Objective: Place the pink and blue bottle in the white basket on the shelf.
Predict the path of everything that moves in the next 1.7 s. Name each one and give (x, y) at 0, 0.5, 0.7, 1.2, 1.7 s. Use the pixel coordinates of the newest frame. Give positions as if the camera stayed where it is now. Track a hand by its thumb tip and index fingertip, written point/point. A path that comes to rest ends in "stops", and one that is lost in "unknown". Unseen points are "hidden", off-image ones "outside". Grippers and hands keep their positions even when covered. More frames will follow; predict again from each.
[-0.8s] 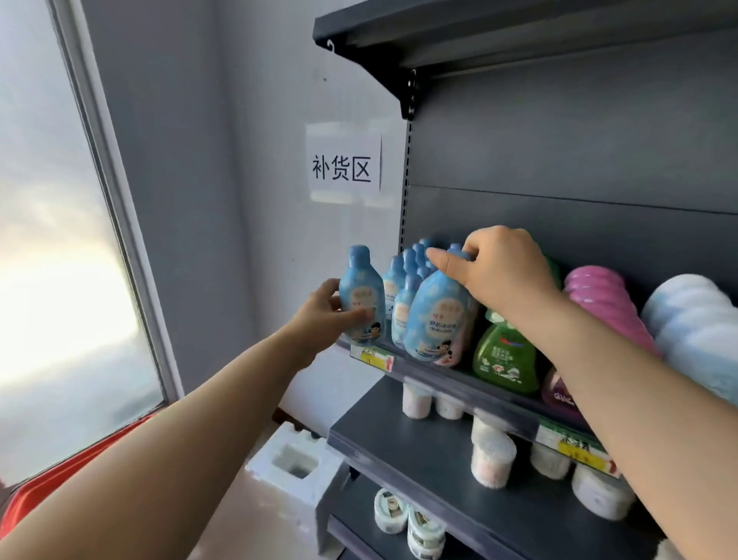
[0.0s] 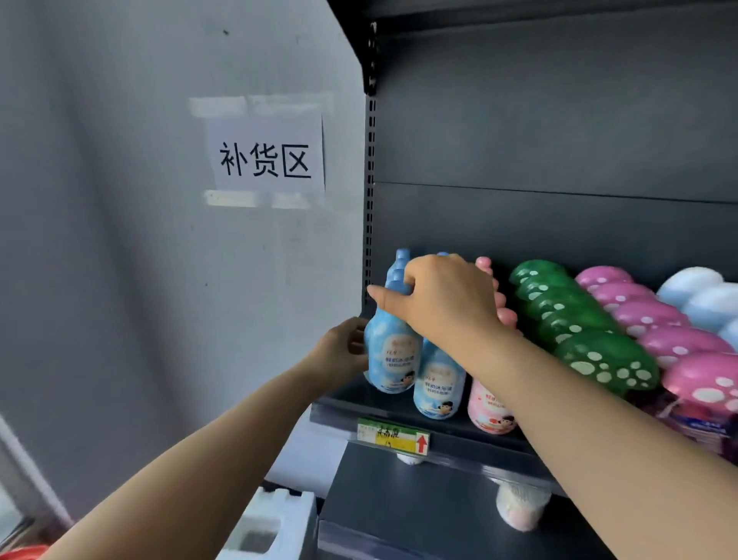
blue baby lotion bottle: (393, 344) (381, 363) stops
blue baby lotion bottle: (386, 348) (374, 333) (380, 330) hidden hidden
left hand: (383, 357)/(379, 333) (376, 359)/(376, 333) (381, 355)/(381, 331) (387, 374)/(381, 347) (385, 374)/(382, 346)
right hand: (369, 281)/(415, 292) (367, 308)/(403, 314) (370, 303)/(408, 317) (372, 320)/(384, 299) (373, 317)/(385, 294)

